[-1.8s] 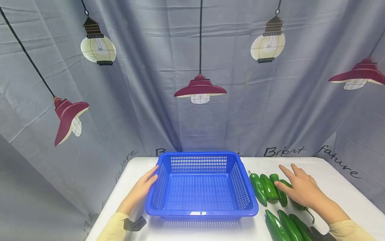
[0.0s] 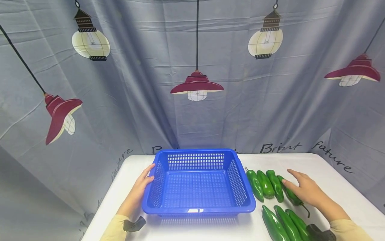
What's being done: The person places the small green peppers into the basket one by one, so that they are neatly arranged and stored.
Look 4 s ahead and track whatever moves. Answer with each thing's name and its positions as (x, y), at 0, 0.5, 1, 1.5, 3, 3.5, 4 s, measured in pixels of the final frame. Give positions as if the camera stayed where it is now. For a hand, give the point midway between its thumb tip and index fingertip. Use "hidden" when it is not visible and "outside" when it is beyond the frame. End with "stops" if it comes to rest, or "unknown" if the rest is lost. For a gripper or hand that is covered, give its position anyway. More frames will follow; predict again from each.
small green pepper: (291, 192) (291, 192) (290, 190) (290, 191) (291, 184) (281, 171) (261, 161)
right hand: (291, 175) (294, 179) (291, 182) (289, 184) (289, 177) (279, 164) (259, 157)

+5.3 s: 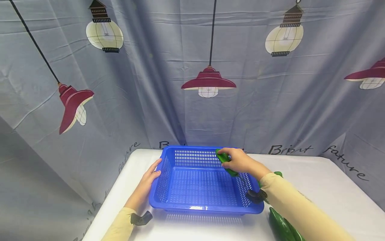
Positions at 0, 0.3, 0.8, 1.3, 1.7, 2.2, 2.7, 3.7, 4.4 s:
small green pepper: (227, 165) (222, 165) (215, 169) (202, 171) (196, 174) (189, 176) (174, 183) stops
right hand: (224, 160) (218, 162) (211, 165) (201, 165) (196, 167) (190, 170) (185, 171) (183, 172) (227, 160)

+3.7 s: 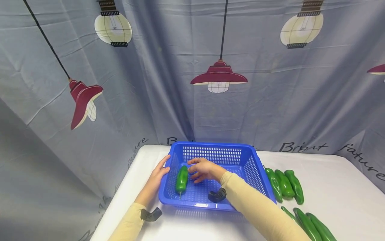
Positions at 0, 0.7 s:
right hand: (192, 169) (237, 157)

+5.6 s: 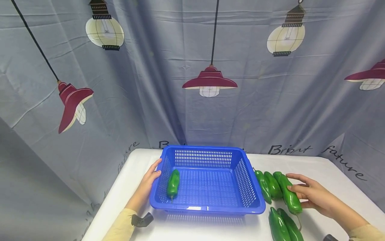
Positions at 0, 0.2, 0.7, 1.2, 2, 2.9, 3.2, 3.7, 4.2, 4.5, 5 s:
small green pepper: (289, 195) (281, 187) (257, 172) (235, 166) (208, 169) (194, 172) (194, 172) (192, 178) (186, 184) stops
right hand: (289, 181) (281, 175) (260, 159) (237, 154) (210, 159) (196, 164) (195, 164) (194, 170) (190, 173) (191, 175) (192, 177)

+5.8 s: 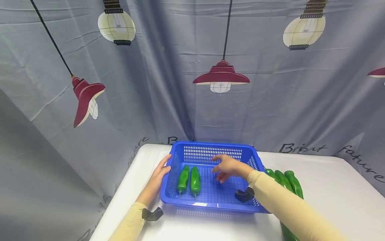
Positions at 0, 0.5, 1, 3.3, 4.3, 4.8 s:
right hand: (216, 167) (250, 160) (282, 166) (301, 219) unknown

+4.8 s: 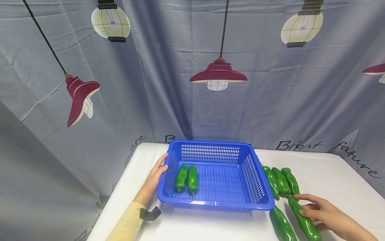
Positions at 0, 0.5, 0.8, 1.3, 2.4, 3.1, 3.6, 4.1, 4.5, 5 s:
small green pepper: hidden (301, 194) (296, 183) (282, 169) (247, 161) (227, 165) (216, 168) (208, 171) (204, 174) (201, 175)

